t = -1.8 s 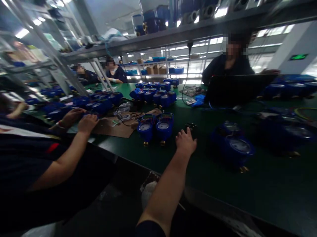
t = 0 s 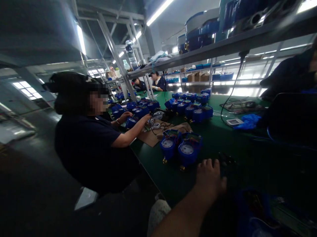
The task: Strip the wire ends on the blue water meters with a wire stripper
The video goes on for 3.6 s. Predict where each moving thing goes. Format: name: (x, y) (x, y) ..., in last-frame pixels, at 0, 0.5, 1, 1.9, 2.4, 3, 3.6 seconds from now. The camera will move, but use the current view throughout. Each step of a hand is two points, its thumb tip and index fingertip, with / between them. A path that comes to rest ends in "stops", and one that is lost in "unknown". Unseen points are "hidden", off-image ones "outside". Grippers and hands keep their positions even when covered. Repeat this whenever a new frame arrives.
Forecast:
blue water meter: hidden hidden (259, 225) outside outside outside outside
left hand: (228, 178)/(217, 160) (229, 179)/(218, 161) (230, 178)/(219, 161) (223, 168)/(223, 167) (245, 200)/(245, 194) (247, 201)/(250, 201) (237, 202)/(236, 205)

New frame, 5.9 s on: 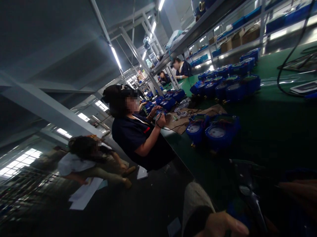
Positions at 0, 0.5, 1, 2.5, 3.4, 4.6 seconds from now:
black wire stripper with blue handles: hidden (245, 196) (243, 198) (247, 202) (226, 188) (266, 214)

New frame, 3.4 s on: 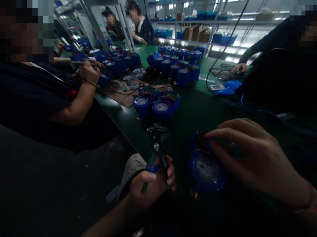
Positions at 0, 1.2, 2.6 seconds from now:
black wire stripper with blue handles: (157, 150) (178, 162) (177, 165)
left hand: (153, 176)/(170, 161) (169, 193)/(192, 182) (169, 196)/(190, 185)
right hand: (213, 145)/(207, 138) (204, 146)/(203, 147) (202, 151)/(200, 151)

